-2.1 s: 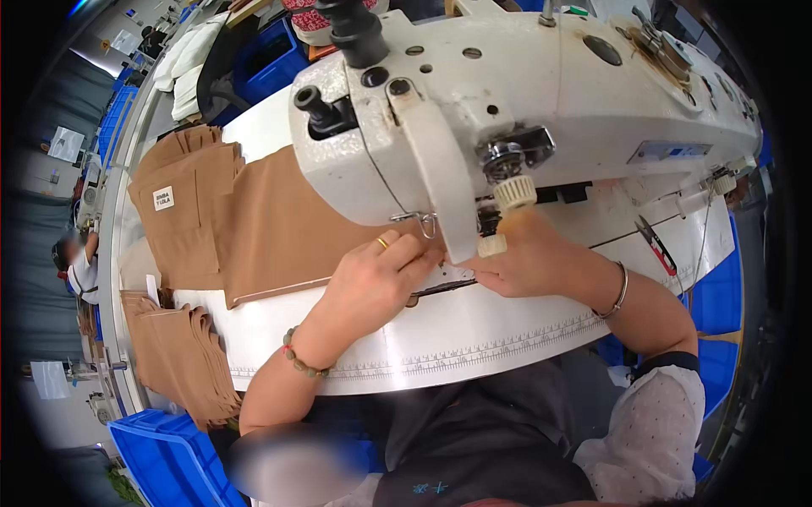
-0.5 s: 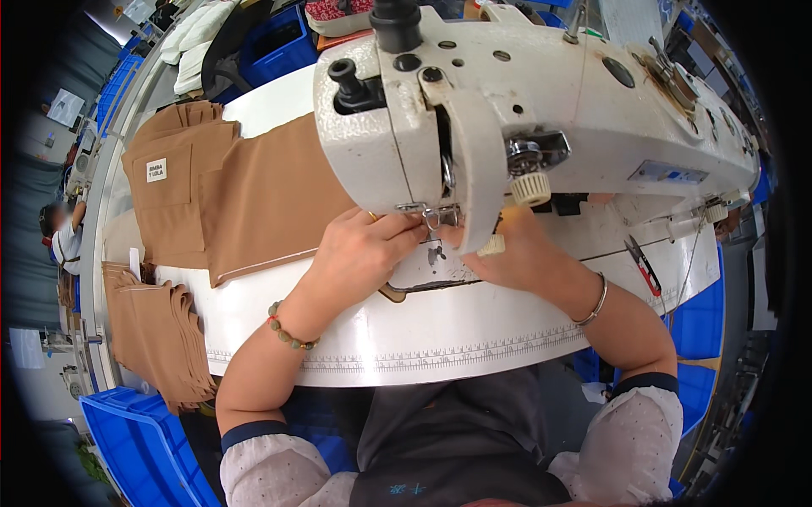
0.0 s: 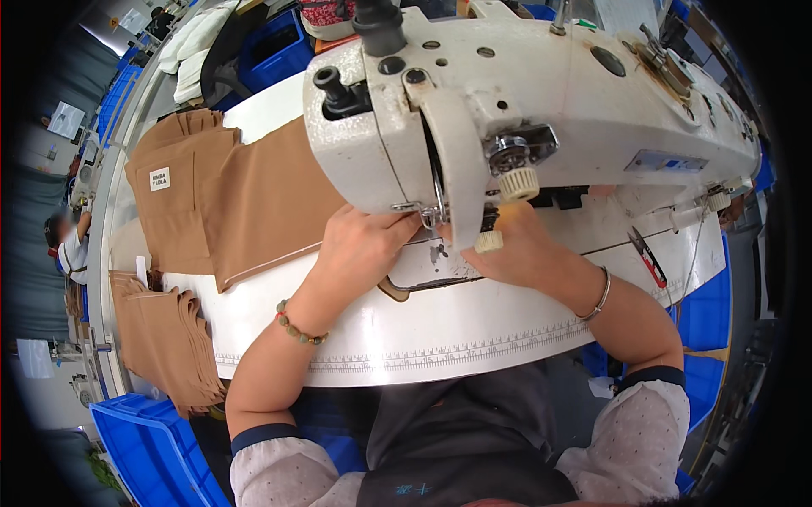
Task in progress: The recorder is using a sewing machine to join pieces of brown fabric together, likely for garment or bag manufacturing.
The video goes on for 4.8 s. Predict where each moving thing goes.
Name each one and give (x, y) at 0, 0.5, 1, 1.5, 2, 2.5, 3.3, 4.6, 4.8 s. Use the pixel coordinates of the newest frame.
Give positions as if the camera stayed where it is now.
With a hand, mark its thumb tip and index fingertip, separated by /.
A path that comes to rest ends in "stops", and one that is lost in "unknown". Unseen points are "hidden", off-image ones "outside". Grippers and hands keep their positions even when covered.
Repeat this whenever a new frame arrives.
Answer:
sewn brown fabric bag lining: (279, 205) (281, 201) (264, 234) (280, 370) (326, 342) (370, 391) (382, 404) (346, 262) (346, 263)
left hand: (403, 234)/(414, 220) (406, 229)/(418, 217) (339, 242)/(323, 238) (175, 369)/(153, 356) (285, 291)/(267, 288) (319, 349)/(316, 340) (335, 351)/(339, 347) (413, 205)/(407, 184) (409, 205)/(406, 188)
right hand: (453, 237)/(456, 223) (453, 240)/(451, 224) (456, 276)/(444, 264) (420, 336)/(379, 319) (410, 383)/(399, 349) (394, 354)/(400, 348) (445, 389)/(416, 384) (444, 297)/(438, 286) (444, 297)/(450, 293)

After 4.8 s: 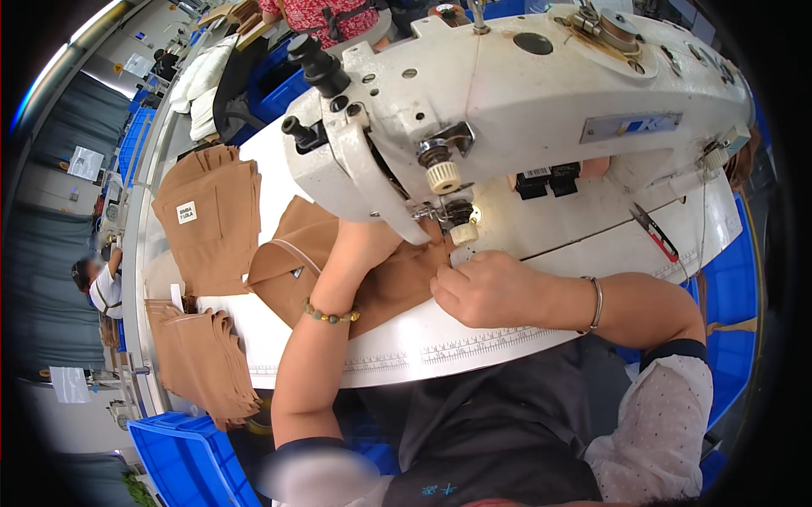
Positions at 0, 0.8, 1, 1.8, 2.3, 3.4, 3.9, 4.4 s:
sewn brown fabric bag lining: (362, 273) (326, 257) (343, 253) (329, 266) (304, 245) (249, 218) (322, 281) (318, 288)
left hand: (415, 213)/(411, 197) (416, 257)/(417, 244) (417, 295)/(425, 272) (423, 267)/(428, 238) (402, 219)/(398, 222) (194, 206)/(188, 210) (359, 309)/(344, 287) (356, 304)/(347, 302)
right hand: (455, 295)/(460, 291) (453, 282)/(457, 275) (454, 295)/(456, 288) (459, 288)/(451, 268) (449, 264)/(451, 259) (455, 266)/(437, 243) (456, 255)/(441, 238) (459, 255)/(445, 237)

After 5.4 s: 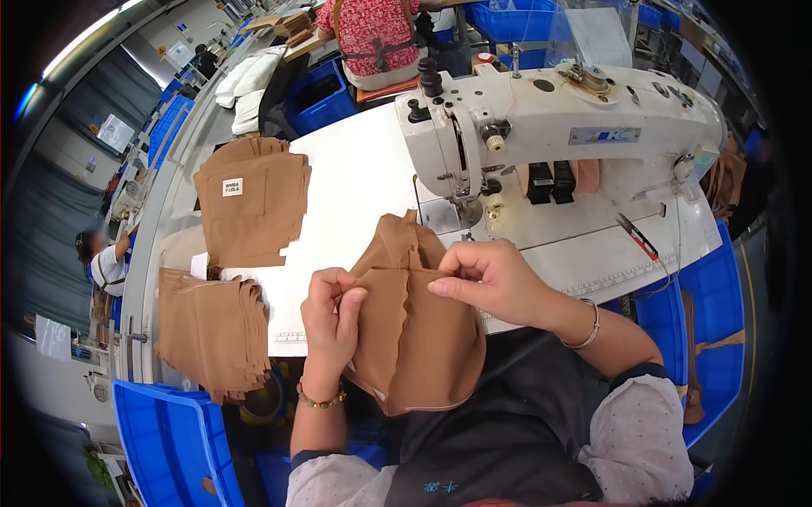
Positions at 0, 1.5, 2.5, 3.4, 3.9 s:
sewn brown fabric bag lining: (412, 323) (385, 289) (385, 268) (357, 265) (339, 244)
left hand: (357, 283)/(348, 281) (440, 234)/(436, 229) (437, 218)/(433, 201) (455, 267)/(457, 240) (442, 236)/(440, 219)
right hand: (437, 286)/(445, 289) (474, 295)/(479, 290) (476, 275)/(481, 269) (480, 283)/(474, 267) (470, 260)/(476, 254)

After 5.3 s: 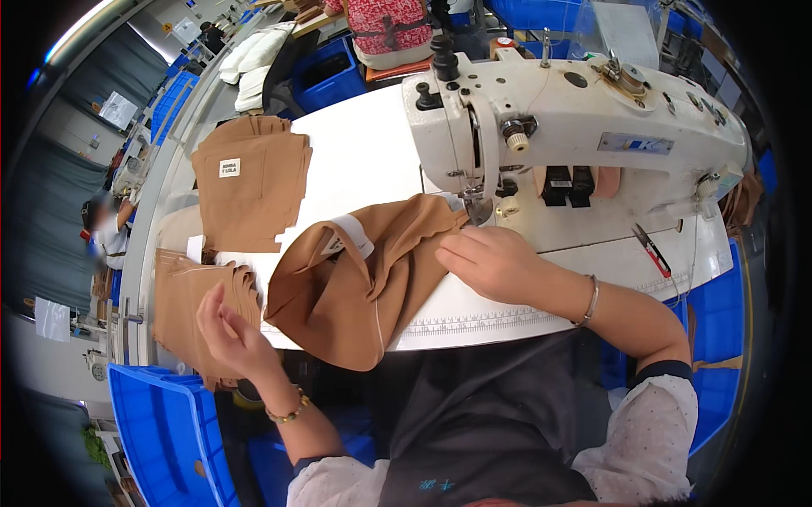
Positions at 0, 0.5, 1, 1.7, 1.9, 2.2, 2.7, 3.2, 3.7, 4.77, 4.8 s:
sewn brown fabric bag lining: (355, 279) (336, 276) (407, 298) (695, 327) (720, 338) (684, 364) hidden hidden hidden hidden hidden
brown fabric panel with logo label: (250, 190) (250, 190) (250, 190) (250, 190) (250, 190) (250, 190) (247, 194) (295, 206) (352, 287) (407, 297) (434, 286)
plain brown fabric panel: (190, 311) (190, 311) (190, 311) (190, 311) (190, 311) (190, 311) (190, 311) (190, 311) (190, 311) (297, 308) (314, 306)
left hand: (238, 306)/(224, 286) (247, 307)/(260, 287) (311, 282)/(290, 271) (300, 279)/(291, 276) (303, 274)/(295, 272) (300, 272)/(291, 270) (257, 214)/(247, 210) (325, 254)/(322, 265) (331, 324)/(316, 305) (309, 286)/(310, 290) (352, 293)/(346, 293)
right hand: (457, 265)/(454, 259) (446, 247)/(439, 251) (508, 302)/(514, 286) (719, 380)/(727, 351) (706, 382)/(712, 364) (665, 388)/(661, 382) (675, 306)/(672, 301) (526, 332)/(522, 321) (428, 341)/(412, 319) (434, 348)/(419, 304) (431, 350)/(415, 306)

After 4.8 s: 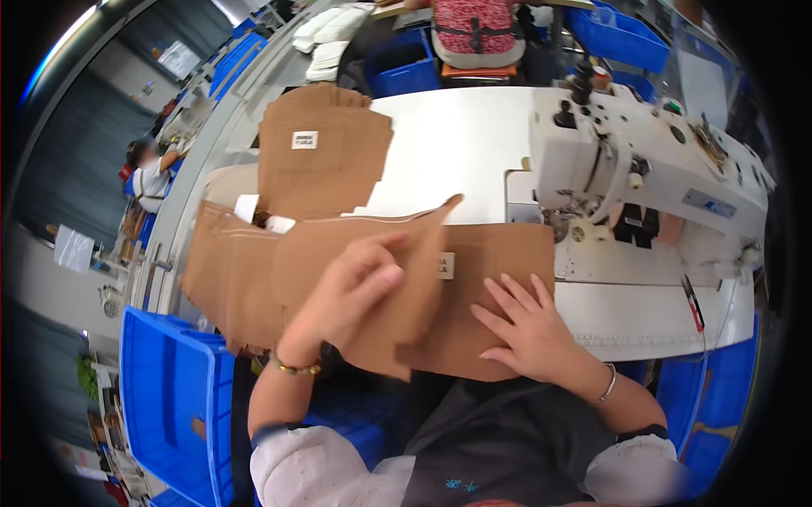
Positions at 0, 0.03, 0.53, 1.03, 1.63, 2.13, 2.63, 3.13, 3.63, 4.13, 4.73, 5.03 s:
brown fabric panel with logo label: (476, 298) (505, 293) hidden hidden (547, 318) (550, 323) (550, 324) (552, 324) (551, 324) (551, 334) (420, 342) (406, 288)
plain brown fabric panel: (362, 285) (382, 287) (437, 299) (461, 293) (462, 289) (461, 287) (459, 287) (460, 288) (458, 287) (460, 286) (427, 296) (412, 254)
left hand: (383, 265)/(380, 269) (425, 282)/(416, 281) (515, 245)/(501, 236) (522, 266)/(510, 253) (523, 259)/(524, 252) (528, 256)/(529, 250) (533, 276)/(521, 272) (528, 267)/(517, 265) (526, 269)/(514, 265) (529, 255)/(525, 254) (383, 200)/(380, 201) (467, 188)/(467, 184)
right hand: (486, 354)/(483, 308) (482, 356)/(479, 309) (470, 351)/(462, 327) (534, 259)/(530, 276) (542, 264)/(529, 267) (536, 267)/(530, 271) (536, 276)/(538, 280) (536, 276)/(543, 285) (536, 278)/(545, 284) (529, 285)/(534, 277) (466, 329)/(484, 329) (435, 334)/(454, 342)

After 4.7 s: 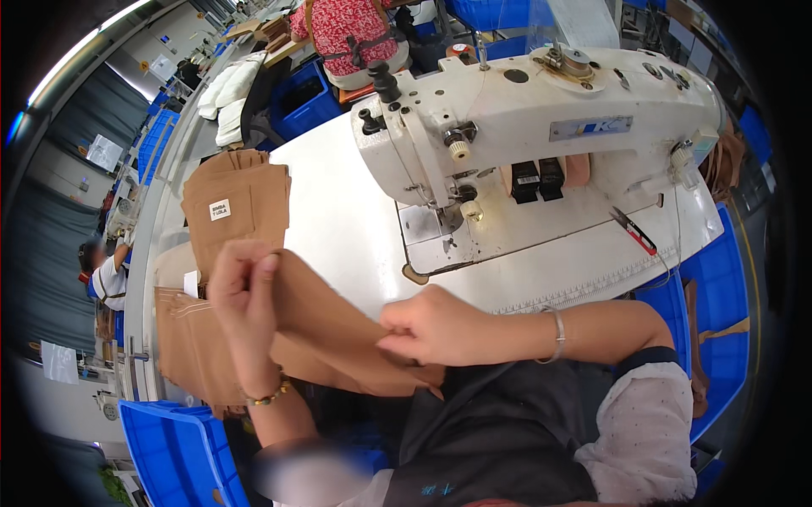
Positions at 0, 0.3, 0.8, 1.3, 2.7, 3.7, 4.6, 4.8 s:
brown fabric panel with logo label: (324, 365) (302, 322) hidden hidden hidden hidden (464, 328) (473, 326)
plain brown fabric panel: (332, 323) (309, 291) (365, 304) (362, 302) (370, 299) (370, 301) (374, 307) (375, 308)
left hand: (268, 254)/(265, 256) (341, 216)/(339, 212) (435, 235)/(433, 240) (431, 239)/(422, 238) (427, 219)/(427, 208) (409, 236)/(400, 222) (418, 243)/(389, 247) (402, 248)/(398, 236)
right hand: (379, 341)/(399, 335) (357, 353)/(379, 354) (457, 261)/(456, 259) (463, 269)/(450, 254) (466, 253)/(449, 239) (463, 287)/(456, 275) (468, 294)/(462, 276) (470, 293)/(464, 275)

